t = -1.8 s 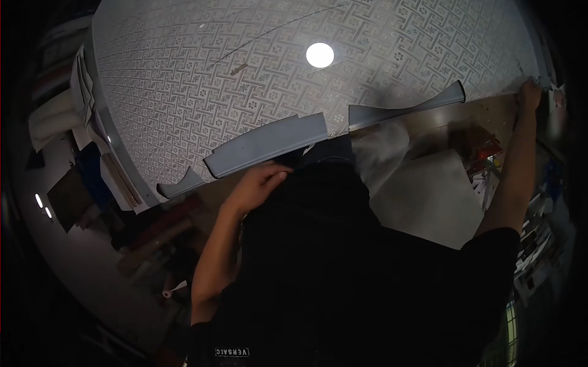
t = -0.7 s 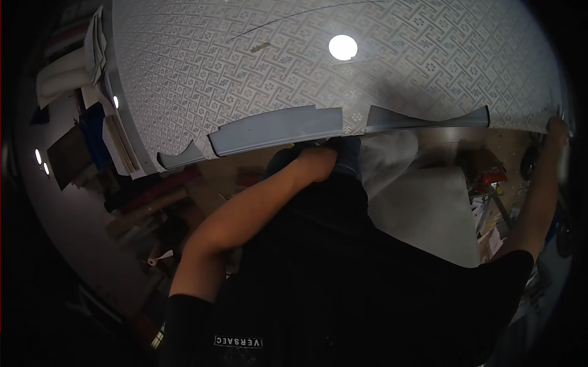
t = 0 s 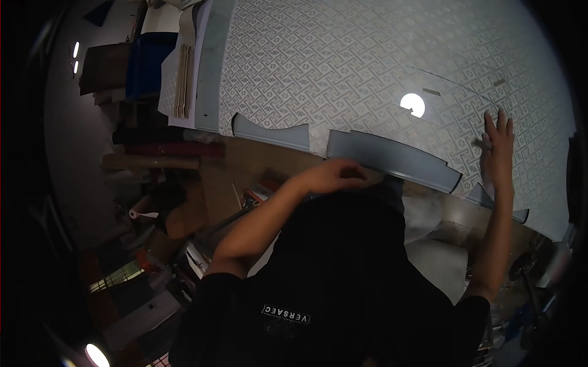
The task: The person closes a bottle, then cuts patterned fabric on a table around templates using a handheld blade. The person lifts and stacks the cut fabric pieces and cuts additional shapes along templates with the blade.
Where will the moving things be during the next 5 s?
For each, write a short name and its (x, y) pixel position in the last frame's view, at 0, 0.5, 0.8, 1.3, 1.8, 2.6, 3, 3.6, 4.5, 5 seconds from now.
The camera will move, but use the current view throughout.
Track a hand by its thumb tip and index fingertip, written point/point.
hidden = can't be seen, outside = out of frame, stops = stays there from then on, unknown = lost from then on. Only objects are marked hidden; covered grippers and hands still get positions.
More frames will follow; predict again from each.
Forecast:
grey utility knife: (481, 144) (345, 110) (298, 104) (313, 104) (311, 109) (345, 97) (345, 92) (329, 96) stops
clear plastic template: (457, 92) (347, 72) (302, 71) (290, 75) (285, 75) (269, 73) stops
left hand: (361, 185)/(365, 181) (224, 111)/(217, 110) (223, 108)/(221, 110) (227, 128)/(221, 120) (271, 166)/(277, 161) (237, 105)/(233, 87) (244, 109)/(238, 92) stops
right hand: (492, 136)/(488, 113) (354, 103)/(347, 81) (303, 96)/(296, 77) (315, 101)/(307, 86) (316, 107)/(306, 88) (336, 109)/(349, 99) (328, 96)/(337, 90) (314, 107)/(320, 96) stops

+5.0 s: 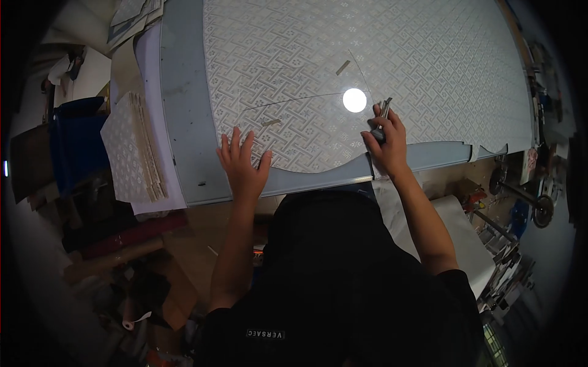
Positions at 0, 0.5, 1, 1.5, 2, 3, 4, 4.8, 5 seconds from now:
grey utility knife: (381, 119) (383, 121) (382, 121) (381, 121) (382, 121) (381, 120) (374, 150) (371, 147) (370, 147)
right hand: (367, 134)/(375, 122) (364, 138)/(374, 126) (364, 137)/(374, 125) (365, 137)/(374, 124) (365, 136)/(373, 125) (365, 137)/(374, 123) (371, 154)/(378, 148) stops

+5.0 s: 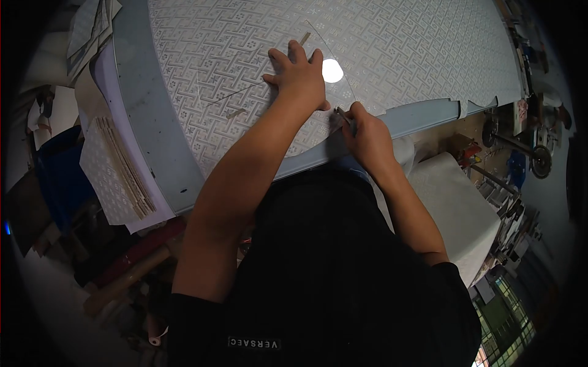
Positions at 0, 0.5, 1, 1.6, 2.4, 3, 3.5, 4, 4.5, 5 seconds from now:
grey utility knife: (345, 119) (345, 126) (373, 108) (370, 105) (321, 22) (320, 14) (291, 18) (274, 26) (247, 40) (199, 53)
left hand: (325, 105)/(316, 53) (322, 105)/(315, 52) (326, 100)/(314, 51) (331, 92)/(305, 42) (330, 91)/(306, 41) (329, 93)/(304, 44) (326, 93)/(306, 43) (284, 77)/(242, 64) (280, 75)/(221, 69) (277, 75)/(225, 70)
right hand: (344, 123)/(351, 118) (342, 125)/(348, 124) (370, 110)/(378, 104) (369, 108)/(376, 102) (319, 27)/(327, 19) (322, 15)/(326, 6) (296, 23)/(291, 16) (280, 32)/(273, 25) (252, 48)/(247, 38) (201, 59)/(197, 49)

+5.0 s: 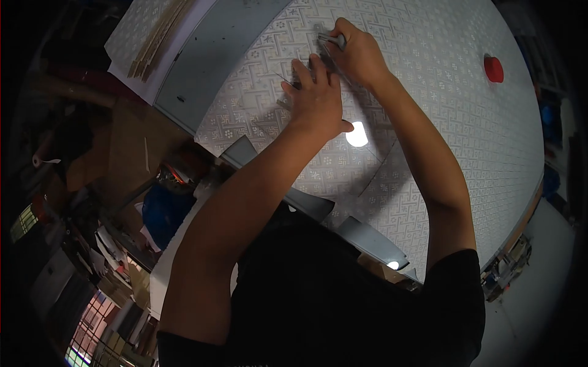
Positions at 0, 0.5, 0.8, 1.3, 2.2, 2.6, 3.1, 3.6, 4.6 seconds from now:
grey utility knife: (332, 39) (334, 31) (328, 26) (244, 84) (422, 104) (367, 208) (365, 209) (363, 208) (358, 204)
left hand: (345, 125)/(325, 73) (346, 127)/(323, 71) (344, 125)/(323, 71) (343, 124)/(322, 72) (346, 131)/(335, 102) (336, 167)/(340, 114) stops
right hand: (326, 44)/(335, 36) (333, 37)/(333, 27) (327, 33)/(323, 23) (249, 87)/(243, 81) (411, 106)/(417, 98) (367, 214)/(370, 208) (368, 215)/(369, 208) (366, 214)/(369, 209) (351, 205)/(359, 205)

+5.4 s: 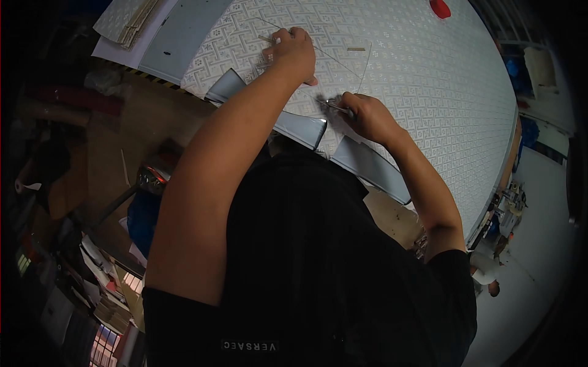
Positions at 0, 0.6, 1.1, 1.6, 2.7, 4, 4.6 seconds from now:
grey utility knife: (340, 107) (328, 103) (288, 77) (256, 61) (239, 48) (246, 36) (238, 42)
left hand: (311, 82)/(303, 35) (311, 81)/(303, 32) (278, 61)/(282, 27) (244, 48)/(274, 20) (233, 39)/(264, 15) (287, 83)/(258, 58) (290, 90)/(258, 58)
right hand: (343, 114)/(345, 107) (331, 107)/(334, 103) (290, 83)/(290, 76) (258, 66)/(258, 58) (241, 53)/(243, 45) (248, 44)/(242, 38) (242, 47)/(236, 42)

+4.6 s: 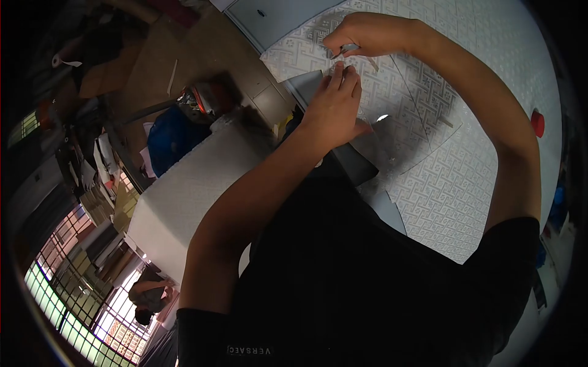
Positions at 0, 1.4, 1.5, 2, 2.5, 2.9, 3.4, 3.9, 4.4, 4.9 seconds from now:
grey utility knife: (344, 50) (432, 236) (434, 236) (433, 237) (435, 233) (445, 241) (464, 221) (424, 250) (429, 248) (430, 249)
clear plastic template: (395, 103) (443, 224) (442, 223) (441, 222) (444, 224) (442, 228) (450, 212) (434, 210) (436, 206) (437, 202)
shaped patterned fabric piece: hidden (385, 78) (384, 78) (398, 75) (397, 38) (406, 59) stops
left hand: (366, 126)/(355, 77) (383, 58)/(369, 28) (379, 59)/(366, 31) (387, 61)/(380, 40) (353, 56)/(351, 16) (398, 192)/(409, 171) (405, 199)/(425, 181) (417, 208)/(433, 182) (408, 204)/(424, 185) unknown
right hand: (346, 58)/(342, 51) (430, 233)/(441, 234) (430, 232)/(441, 233) (430, 232)/(441, 235) (429, 230)/(441, 231) (439, 243)/(446, 238) (449, 229)/(455, 226) (412, 241)/(422, 245) (419, 238)/(428, 242) (421, 239)/(428, 243)

